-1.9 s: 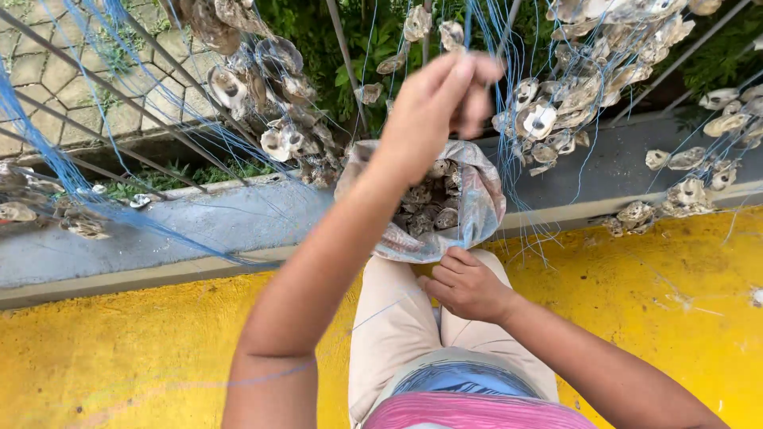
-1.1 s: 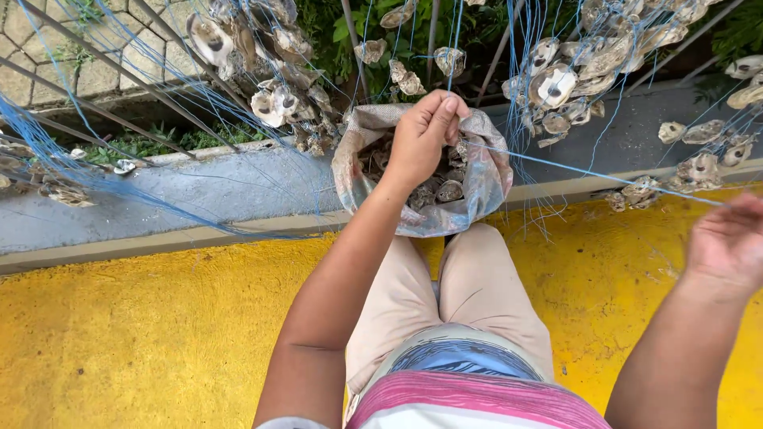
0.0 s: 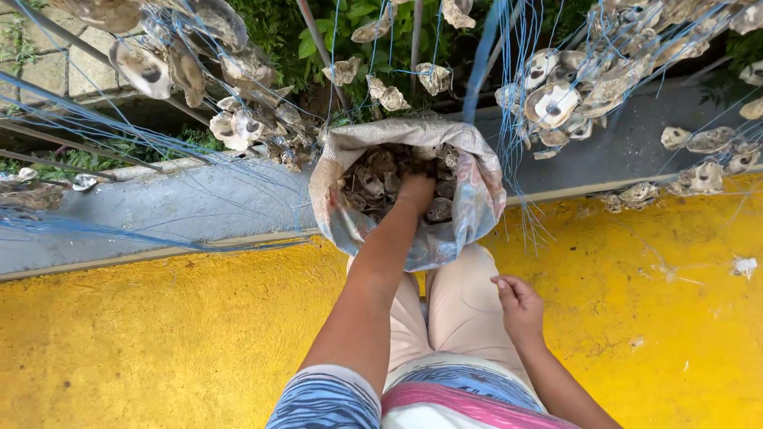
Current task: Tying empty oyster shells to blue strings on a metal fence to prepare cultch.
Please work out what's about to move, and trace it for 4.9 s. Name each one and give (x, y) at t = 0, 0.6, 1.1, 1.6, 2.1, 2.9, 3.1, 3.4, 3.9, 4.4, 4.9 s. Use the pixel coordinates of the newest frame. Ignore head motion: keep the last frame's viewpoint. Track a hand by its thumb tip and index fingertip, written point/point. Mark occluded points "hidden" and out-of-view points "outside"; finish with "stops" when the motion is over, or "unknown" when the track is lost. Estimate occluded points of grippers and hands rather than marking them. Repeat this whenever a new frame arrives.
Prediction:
blue string: (477, 77) (384, 224) (381, 218) (374, 215) (373, 194) (412, 239) (419, 241) (429, 223) (432, 222) (438, 252) (407, 241)
small grey-white oyster shell: hidden hidden hidden hidden (413, 184) (370, 224) (369, 227) (379, 227) (382, 232) (414, 246) (352, 222)
left hand: (427, 192)/(428, 189) (397, 173)/(401, 166) (384, 173)/(397, 167) (422, 204)/(421, 202) (409, 200)/(409, 190) (373, 238)/(365, 225) (373, 233)/(370, 214) (382, 237)/(366, 202) (381, 239)/(388, 218) (413, 248)/(419, 239) (360, 229)/(360, 220)
right hand: (504, 282)/(498, 280) (490, 227)/(483, 225) (489, 224)/(484, 220) (495, 230)/(490, 226) (503, 233)/(499, 228) (475, 250)/(473, 244) (477, 254)/(474, 247) (475, 257)/(474, 251) (474, 258)/(472, 250) (457, 264)/(455, 251) (493, 256)/(479, 252)

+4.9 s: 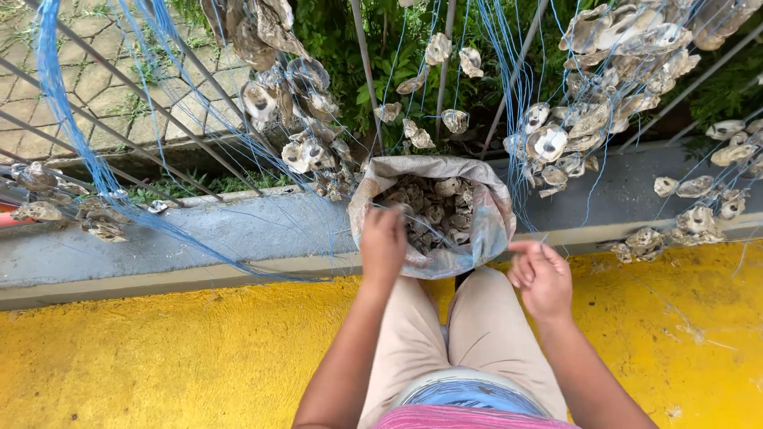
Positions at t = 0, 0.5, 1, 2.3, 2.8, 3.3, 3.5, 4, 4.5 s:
blue string: (439, 236) (425, 186) (467, 159) (472, 157) (499, 64) outside outside outside (477, 5)
small grey-white oyster shell: (396, 212) (460, 220) (468, 208) (478, 15) (481, 19) (484, 21) (487, 20) (477, 12) (485, 15)
left hand: (403, 218)/(403, 210) (443, 223)/(453, 211) (462, 204)/(473, 194) (472, 16)/outside (469, 17)/outside (476, 20)/outside (477, 18)/outside (468, 10)/outside (473, 16)/outside
right hand: (513, 255)/(501, 253) (460, 247)/(462, 234) (460, 255)/(453, 236) (477, 223)/(471, 215) (527, 83)/(519, 74) outside outside outside outside

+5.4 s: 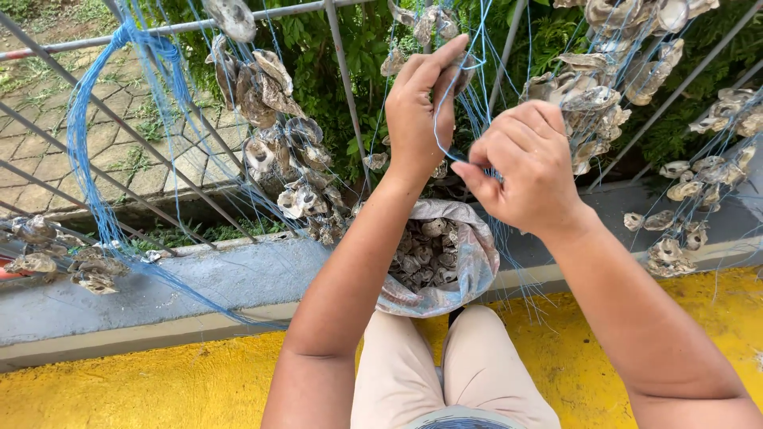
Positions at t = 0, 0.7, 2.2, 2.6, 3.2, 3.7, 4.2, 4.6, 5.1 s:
blue string: (436, 125) (444, 151) (470, 34) (477, 87) (506, 25) (487, 80) (471, 94) (466, 100) (484, 133)
small grey-white oyster shell: (459, 74) (449, 50) (448, 41) (461, 54) (491, 53) (475, 55) (468, 60) (467, 68) hidden
left hand: (455, 68)/(461, 37) (454, 48)/(454, 21) (451, 40)/(442, 19) (460, 55)/(460, 36) (483, 55)/(483, 47) (482, 61)/(484, 48) (468, 37)/(478, 53) (459, 43)/(481, 56) (452, 124)/(445, 123)
right hand: (452, 168)/(481, 163) (476, 305)/(468, 269) (495, 18)/(491, 26) (476, 101)/(467, 107) outside/(519, 18) (489, 108)/(482, 107) (470, 125)/(464, 117) (473, 126)/(464, 121) (478, 156)/(467, 154)

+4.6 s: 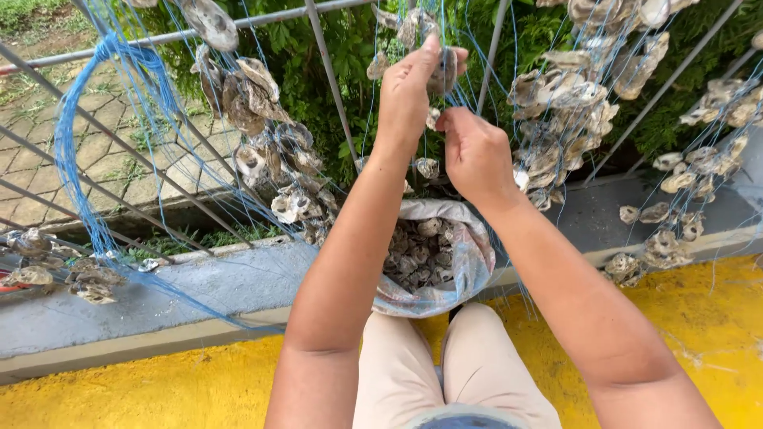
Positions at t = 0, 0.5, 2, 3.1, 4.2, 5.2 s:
blue string: (446, 101) (467, 134) (442, 180) (389, 179) (506, 344) (497, 292)
small grey-white oyster shell: (444, 70) hidden hidden (396, 82) hidden hidden
small white oyster shell: hidden hidden (422, 243) (406, 258) (379, 245) hidden
left hand: (435, 46)/(459, 58) (436, 126)/(429, 125) (424, 243)/(427, 232) (409, 253)/(413, 250) (378, 244)/(382, 233) (438, 291)/(433, 286)
right hand: (453, 127)/(444, 122) (460, 156)/(450, 155) (439, 255)/(433, 256) (502, 279)/(505, 273) (632, 271)/(631, 260) (607, 270)/(608, 267)

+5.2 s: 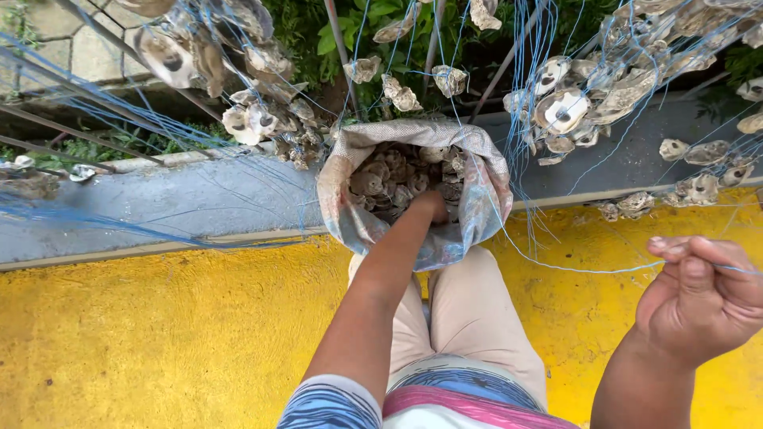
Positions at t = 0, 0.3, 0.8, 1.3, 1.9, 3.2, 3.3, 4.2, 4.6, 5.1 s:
blue string: (525, 256) (520, 256) (508, 258) (509, 265) (515, 268) (511, 276) (510, 275) (488, 287) (512, 282) (518, 281)
left hand: (441, 213)/(435, 206) (431, 190)/(427, 185) (388, 156)/(385, 155) (442, 213)/(439, 210) (420, 173)/(423, 163) (401, 167)/(401, 151) (412, 169)/(413, 157) (423, 187)/(425, 180) (377, 191)/(375, 185) (416, 176)/(425, 172)
right hand: (687, 257)/(690, 253) (677, 252)/(677, 246) (657, 254)/(657, 248) (662, 265)/(663, 260) (658, 261)/(657, 255) (666, 269)/(652, 256) (665, 267)/(651, 256) (624, 255)/(640, 239) (655, 277)/(653, 269) (656, 276)/(655, 267)

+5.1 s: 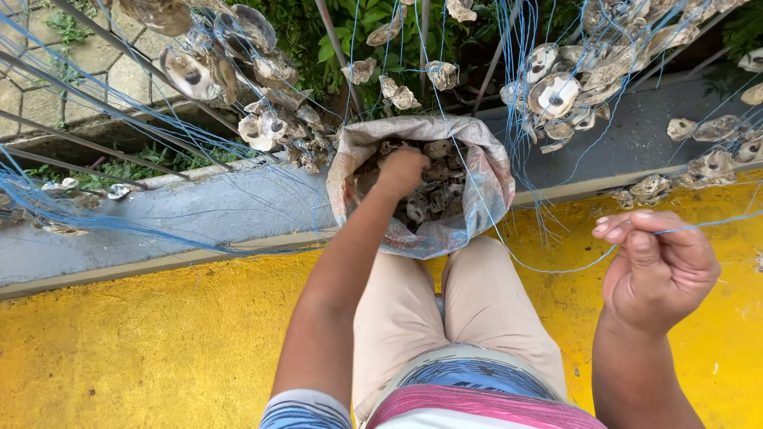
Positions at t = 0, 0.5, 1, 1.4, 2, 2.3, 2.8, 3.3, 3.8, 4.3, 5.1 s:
blue string: (510, 254) (511, 250) (464, 145) (442, 156) (442, 152) (439, 146) (435, 224) (453, 251) (446, 244) (429, 112) (438, 219)
round cream oyster shell: hidden hidden (394, 179) (428, 227) (431, 234) (421, 233) (425, 236) (414, 220) (431, 221) (417, 207) (436, 183)
left hand: (414, 171)/(423, 167) (440, 193)/(442, 187) (398, 183)/(400, 171) (431, 230)/(420, 199) (434, 240)/(430, 216) (428, 232)/(425, 216) (439, 240)/(441, 224) (412, 218)/(413, 205) (418, 230)/(432, 214) (415, 217)/(424, 208) (429, 178)/(427, 155)
right hand: (640, 235)/(639, 228) (634, 227)/(633, 221) (497, 193)/(496, 183) (446, 207)/(441, 198) (450, 218)/(441, 210) (450, 232)/(445, 200) (437, 256)/(436, 241) (512, 244)/(508, 243) (473, 233)/(477, 206) (453, 263)/(448, 255) (446, 253)/(443, 248)

